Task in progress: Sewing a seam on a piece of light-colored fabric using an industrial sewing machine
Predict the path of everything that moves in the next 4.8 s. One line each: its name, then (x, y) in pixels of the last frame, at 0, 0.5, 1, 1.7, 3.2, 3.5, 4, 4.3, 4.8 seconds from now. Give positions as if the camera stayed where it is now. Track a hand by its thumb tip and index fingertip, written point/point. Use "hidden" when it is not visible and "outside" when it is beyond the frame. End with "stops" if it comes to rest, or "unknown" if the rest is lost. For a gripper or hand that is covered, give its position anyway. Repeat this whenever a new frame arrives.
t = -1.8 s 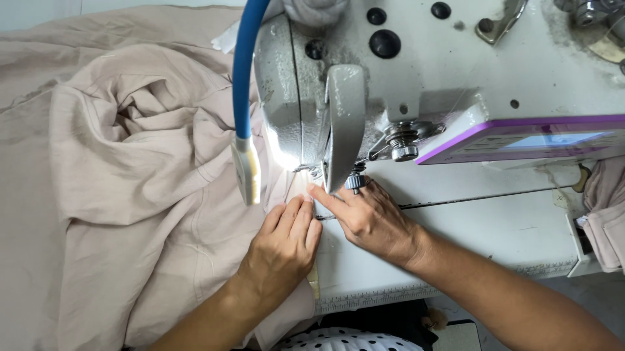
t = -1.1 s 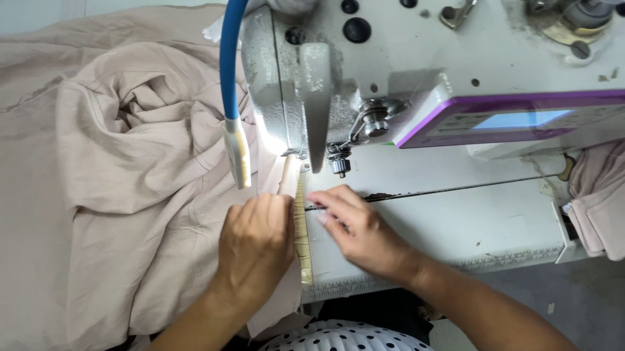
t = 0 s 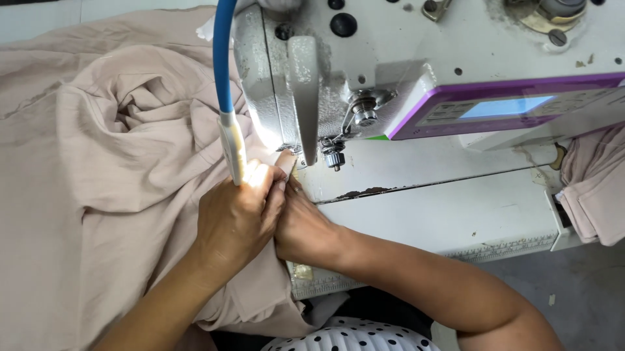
light beige garment: (171, 180) (178, 177) (173, 177) (173, 174) (141, 205) (141, 199) (163, 186) (170, 183) (159, 190)
left hand: (280, 187)/(277, 178) (295, 213)/(306, 203) (290, 209)/(303, 199) (288, 190)/(298, 182) (223, 267)/(220, 264) (159, 270)/(114, 249) (45, 72)/(44, 67) (132, 101)/(118, 59) (305, 238)/(285, 218)
right hand: (282, 225)/(259, 193) (324, 287)/(316, 282) (354, 258)/(341, 246) (353, 253)/(339, 244) (281, 277)/(252, 266) (259, 269)/(246, 270) (328, 282)/(322, 277) (325, 283)/(318, 270) (312, 289)/(311, 269)

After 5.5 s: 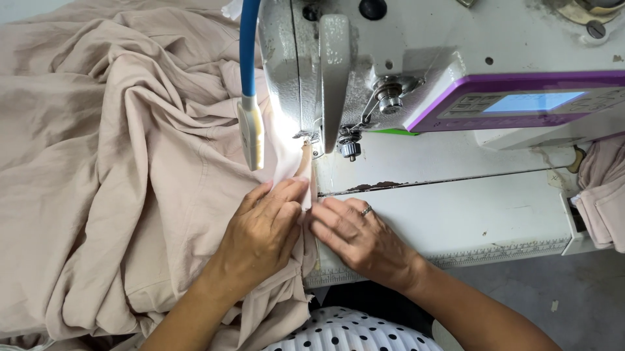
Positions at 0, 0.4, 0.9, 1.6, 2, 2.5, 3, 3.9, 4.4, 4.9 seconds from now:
light beige garment: (166, 171) (161, 171) (168, 164) (169, 158) (170, 171) (159, 186) (154, 189) (161, 184) (149, 180) (147, 182)
left hand: (299, 212)/(300, 209) (299, 221)/(298, 222) (308, 210)/(306, 171) (309, 198)/(302, 162) (310, 216)/(305, 180) (303, 265)/(274, 245) (274, 250)/(272, 251) (269, 237)/(264, 239) (293, 253)/(274, 239) (293, 247)/(287, 243)
right hand: (325, 226)/(312, 219) (324, 236)/(313, 227) (359, 191)/(315, 165) (349, 176)/(309, 160) (338, 170)/(318, 156) (322, 242)/(318, 229) (302, 289)/(296, 262) (276, 291)/(273, 280) (300, 187)/(297, 188) (314, 190)/(310, 187)

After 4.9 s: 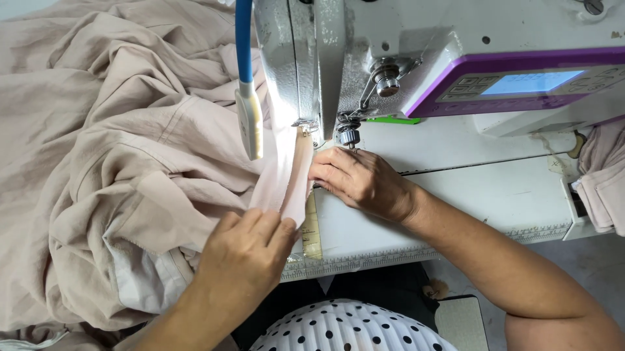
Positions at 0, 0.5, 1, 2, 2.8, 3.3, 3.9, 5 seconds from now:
light beige garment: (151, 166) (158, 168) (164, 165) (165, 168) (163, 160) stops
left hand: (296, 231)/(290, 228) (292, 243)/(297, 244) (296, 241)/(306, 238) (308, 248)/(312, 242) (272, 171)/(279, 159) (276, 177)/(293, 162) (302, 190)/(301, 166) (301, 192)/(301, 165)
right hand: (316, 176)/(312, 172) (330, 182)/(318, 182) (350, 187)/(322, 184) (342, 191)/(319, 185) (335, 195)/(317, 188) (332, 198)/(315, 189) (328, 184)/(321, 161) (326, 181)/(317, 160)

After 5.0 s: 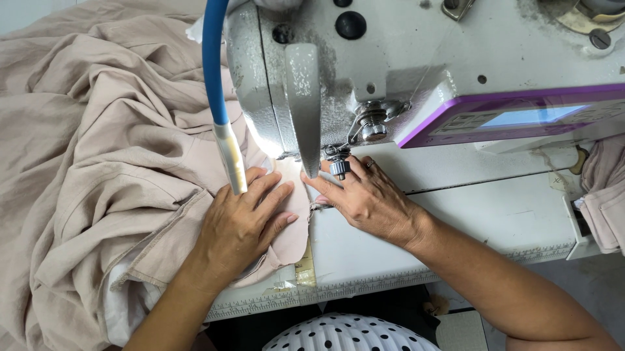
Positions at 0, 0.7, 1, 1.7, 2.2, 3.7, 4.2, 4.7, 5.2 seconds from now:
light beige garment: (146, 187) (146, 188) (150, 186) (149, 173) (146, 162) (132, 215) (134, 206) (137, 201) (141, 197)
left hand: (294, 214)/(293, 186) (294, 215)/(295, 191) (291, 215)/(296, 190) (291, 199)/(290, 180) (278, 194)/(273, 174) (281, 272)/(273, 250) (269, 268)/(282, 252) (275, 259)/(280, 250) (262, 254)/(281, 240)
right hand: (321, 200)/(311, 178) (320, 216)/(308, 192) (320, 220)/(307, 197) (321, 201)/(310, 182) (313, 180)/(330, 168) (289, 253)/(279, 242) (270, 197)/(271, 205) (288, 180)/(296, 184) (293, 181)/(301, 182)

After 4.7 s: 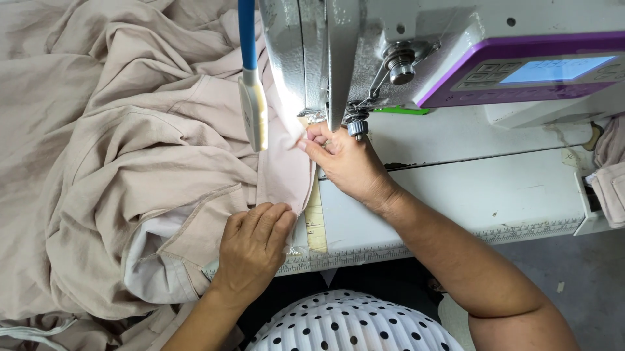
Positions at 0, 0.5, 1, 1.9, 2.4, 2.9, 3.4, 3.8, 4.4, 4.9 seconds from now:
light beige garment: (154, 156) (158, 151) (159, 150) (155, 149) (160, 149) (162, 148) (171, 143) (170, 148) (164, 145) (156, 142)
green thread snips: (400, 110) (400, 110) (400, 110) (400, 110) (400, 110) (400, 110) (400, 110) (400, 110) (400, 110) (377, 137)
left hand: (288, 220)/(294, 212) (276, 215)/(295, 201) (285, 194)/(287, 194) (292, 196)/(293, 196) (305, 209)/(308, 208) (305, 207)/(307, 207) (281, 186)/(283, 177) (308, 179)/(300, 165) (307, 159)/(306, 157) (306, 160)/(307, 155)
right hand: (302, 145)/(309, 150) (306, 146)/(315, 148) (316, 141)/(325, 142) (327, 150)/(306, 143) (316, 144)/(333, 143) (316, 147)/(325, 143) (315, 140)/(326, 143) (318, 143)/(316, 137) (324, 137)/(327, 143) (380, 142)/(371, 132)

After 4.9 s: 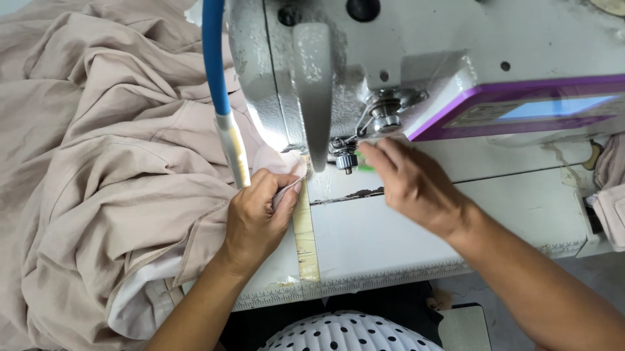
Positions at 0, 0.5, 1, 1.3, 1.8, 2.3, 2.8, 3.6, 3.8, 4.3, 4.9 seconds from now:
green thread snips: (367, 163) (318, 174) (316, 174) (314, 175) (313, 176) (318, 178) (318, 180) (319, 181) (320, 180) (329, 182) (387, 154)
left hand: (296, 186)/(296, 181) (297, 187)/(297, 184) (297, 187)/(299, 186) (297, 189)/(298, 187) (297, 189)/(298, 188) (297, 190)/(299, 190) (298, 190)/(300, 192) (300, 190)/(299, 191) (300, 190)/(300, 191) (300, 190)/(300, 190) (305, 251)/(303, 225)
right hand: (372, 164)/(363, 153) (332, 184)/(336, 168) (328, 180)/(335, 169) (328, 179)/(339, 175) (327, 180)/(334, 175) (333, 182)/(336, 170) (332, 183)/(334, 171) (330, 186)/(333, 174) (330, 185)/(334, 172) (337, 186)/(341, 172) (323, 225)/(315, 198)

